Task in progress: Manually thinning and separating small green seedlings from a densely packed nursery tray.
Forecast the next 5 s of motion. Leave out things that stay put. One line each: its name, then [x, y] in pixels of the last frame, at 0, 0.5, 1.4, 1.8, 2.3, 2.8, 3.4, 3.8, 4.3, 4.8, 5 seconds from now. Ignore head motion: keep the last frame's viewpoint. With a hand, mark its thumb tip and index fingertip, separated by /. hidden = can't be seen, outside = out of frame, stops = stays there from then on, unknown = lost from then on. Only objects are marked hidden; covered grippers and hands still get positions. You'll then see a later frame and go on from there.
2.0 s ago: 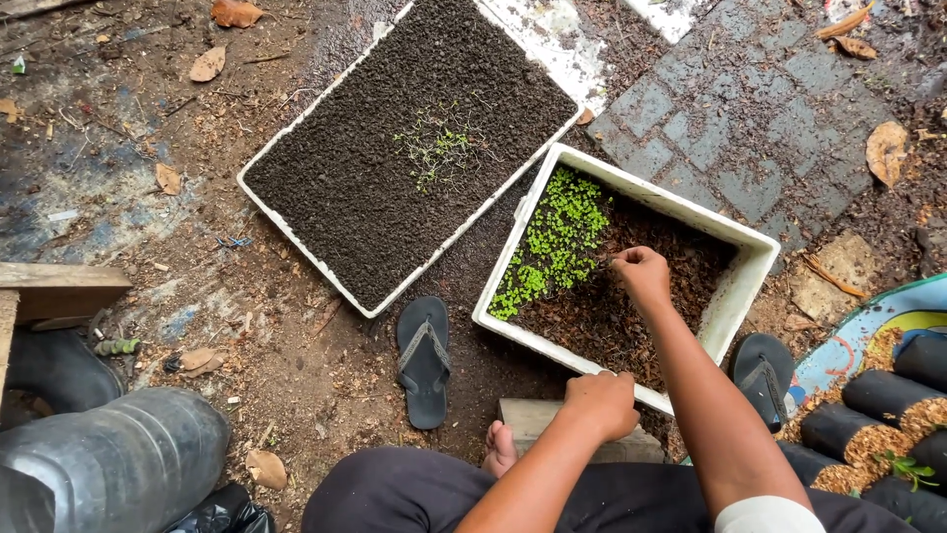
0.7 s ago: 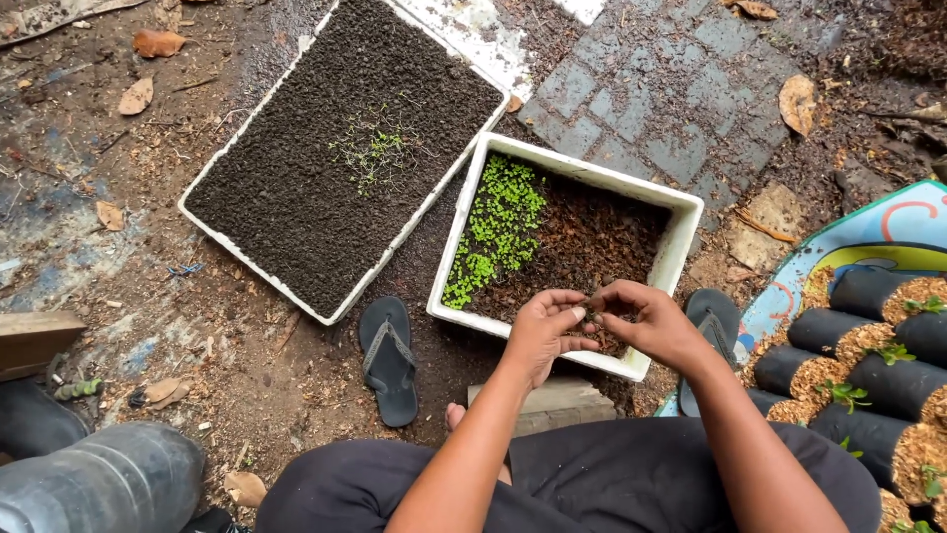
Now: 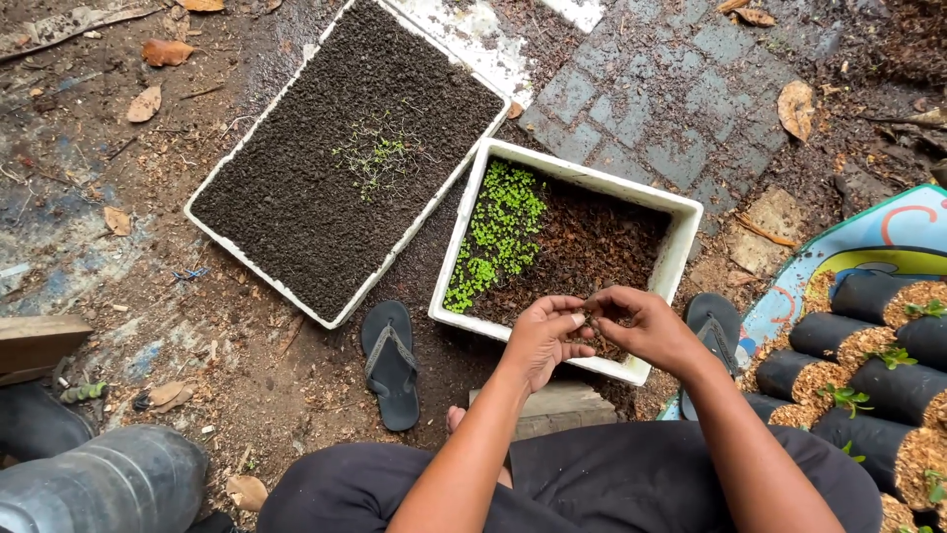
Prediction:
tiny seedling with soil on roots: [587, 318] [583, 324] [585, 311] [599, 301] [629, 289] hidden hidden hidden hidden hidden hidden
left hand: [584, 317]/[581, 303] [580, 324]/[581, 307] [573, 329]/[570, 316] [573, 329]/[568, 317] [583, 355]/[571, 359] [585, 379]/[574, 384] [582, 371]/[581, 377] [575, 370]/[576, 368] [568, 376]/[577, 364] stops
right hand: [596, 324]/[585, 310] [589, 328]/[585, 320] [591, 322]/[587, 315] [608, 320]/[603, 312] [639, 294]/[635, 284] [462, 145]/[455, 138] [538, 264]/[525, 234] [532, 275]/[528, 247] [523, 244]/[531, 247] [517, 264]/[520, 260] [518, 269]/[524, 271]

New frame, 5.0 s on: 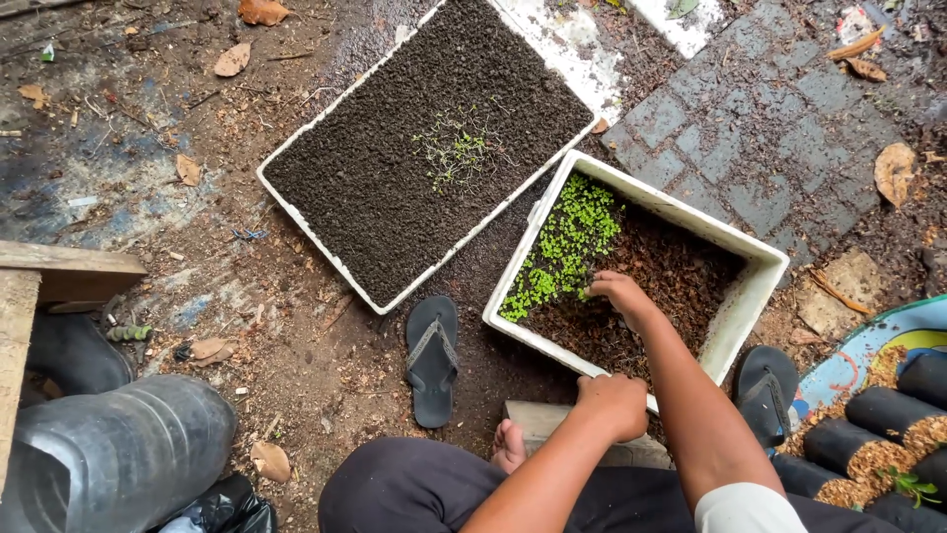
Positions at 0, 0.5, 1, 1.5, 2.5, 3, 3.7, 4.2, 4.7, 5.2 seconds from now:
clump of green seedlings with soil: [586, 292] [641, 299] [691, 346] [667, 346] [673, 350] [658, 357] [655, 370] [666, 370] [668, 375] [653, 360]
left hand: [634, 411]/[637, 397] [634, 397]/[624, 384] [652, 310]/[674, 319] [647, 315]/[645, 309] [665, 318]/[663, 309] [670, 325]/[675, 312] [677, 325]/[678, 328] [662, 313]/[682, 329] [685, 332]/[681, 334] [650, 304]/[674, 321]
right hand: [586, 289]/[591, 292] [664, 309]/[664, 293] [709, 367]/[711, 340] [682, 372]/[693, 339] [695, 346]/[700, 325] [719, 332]/[723, 330] [761, 321]/[765, 319] [703, 343]/[701, 324] [703, 339]/[705, 334] [731, 324]/[732, 323]

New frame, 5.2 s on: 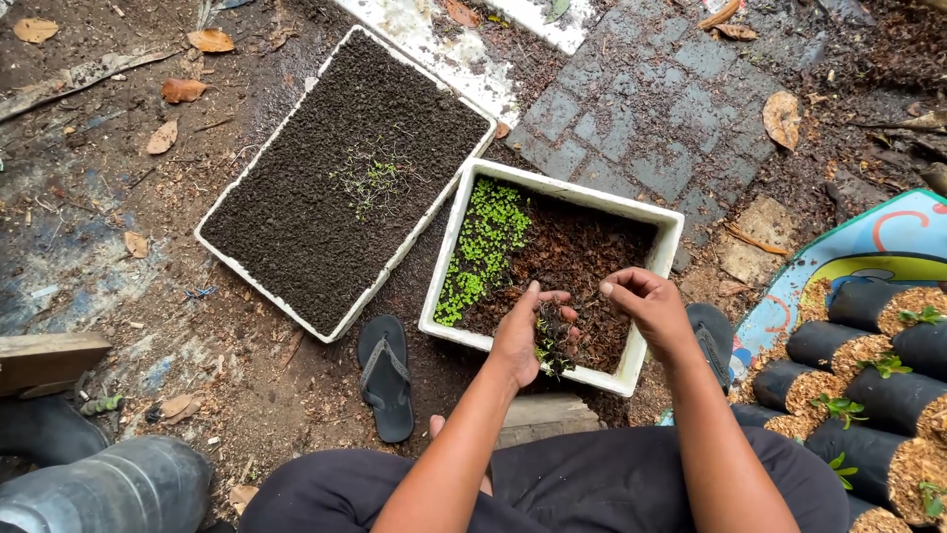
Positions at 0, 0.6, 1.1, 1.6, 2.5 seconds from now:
clump of green seedlings with soil: [552, 336] [563, 359] [563, 348] [554, 346] [551, 343]
left hand: [534, 285]/[563, 297] [546, 296]/[558, 294] [564, 308]/[580, 294] [565, 310]/[561, 304] [551, 309]/[544, 304]
right hand: [601, 289]/[604, 288] [574, 336]/[556, 324] [576, 320]/[577, 315] [569, 315]/[572, 308] [568, 317]/[565, 298]

